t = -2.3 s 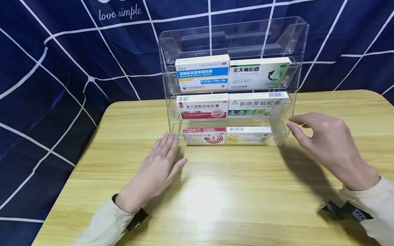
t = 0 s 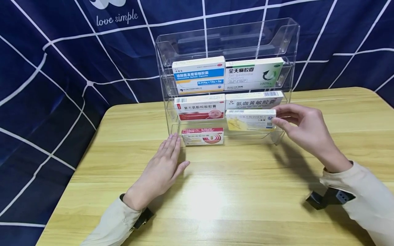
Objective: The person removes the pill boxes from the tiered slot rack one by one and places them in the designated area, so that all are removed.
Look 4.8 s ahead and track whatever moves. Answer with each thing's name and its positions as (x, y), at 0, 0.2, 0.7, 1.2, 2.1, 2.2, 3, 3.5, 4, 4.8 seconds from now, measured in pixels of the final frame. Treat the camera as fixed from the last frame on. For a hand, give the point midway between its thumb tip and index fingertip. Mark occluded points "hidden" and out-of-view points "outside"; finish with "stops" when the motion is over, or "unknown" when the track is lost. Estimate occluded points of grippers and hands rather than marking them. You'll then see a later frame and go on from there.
yellow and white pill box: (250, 120) (251, 122) (249, 139) (247, 155) (245, 153) stops
right hand: (280, 116) (279, 117) (278, 130) (274, 145) (273, 146) (275, 145) (268, 159) (267, 159) (257, 141) (226, 134)

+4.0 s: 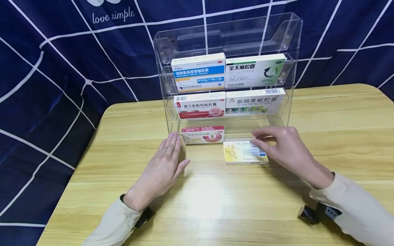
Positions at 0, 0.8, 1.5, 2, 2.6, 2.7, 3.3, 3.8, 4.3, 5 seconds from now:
white pill box with red rings: (203, 135) (203, 135) (206, 131) (208, 126) (210, 130) (209, 133) (206, 141) (205, 146) (203, 151) (202, 153)
right hand: (259, 140) (227, 133) (230, 128) (232, 124) (235, 127) (234, 129) (230, 136) (231, 143) (225, 145) (217, 158)

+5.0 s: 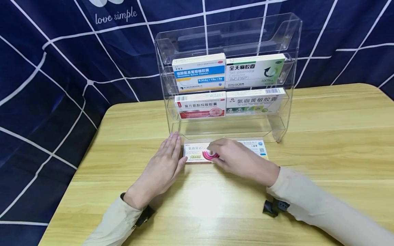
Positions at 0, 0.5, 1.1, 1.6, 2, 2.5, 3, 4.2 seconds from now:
right hand: (218, 157) (204, 161) (207, 161) (208, 160) (209, 160) (236, 136) (288, 95) (287, 93)

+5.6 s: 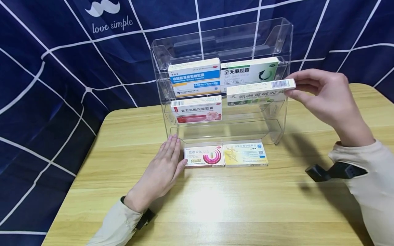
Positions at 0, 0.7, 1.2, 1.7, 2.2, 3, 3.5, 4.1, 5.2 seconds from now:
white pill box with green cartoon strip: (259, 92) (261, 86) (265, 86) (269, 91) (270, 96) (270, 111) (268, 120) (264, 130) (263, 142)
right hand: (293, 88) (299, 81) (306, 84) (308, 90) (309, 95) (308, 108) (304, 116) (298, 125) (296, 134)

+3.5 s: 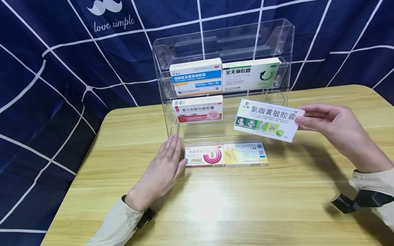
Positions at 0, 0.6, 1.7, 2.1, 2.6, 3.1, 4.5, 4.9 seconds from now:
white pill box with green cartoon strip: (268, 120) (264, 130) (262, 142) (263, 147) (263, 160) (261, 171) (257, 179) (257, 179)
right hand: (304, 117) (298, 125) (296, 134) (297, 139) (295, 150) (292, 161) (285, 171) (285, 168)

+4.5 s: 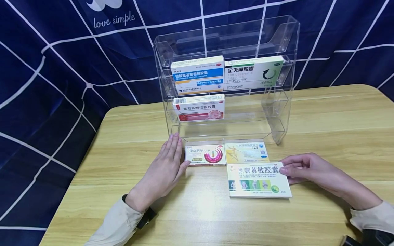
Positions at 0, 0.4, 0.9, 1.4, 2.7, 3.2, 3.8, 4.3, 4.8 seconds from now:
right hand: (288, 171) (287, 169) (287, 166) (288, 163) (281, 153) (278, 146) (263, 133) (252, 125) (246, 114)

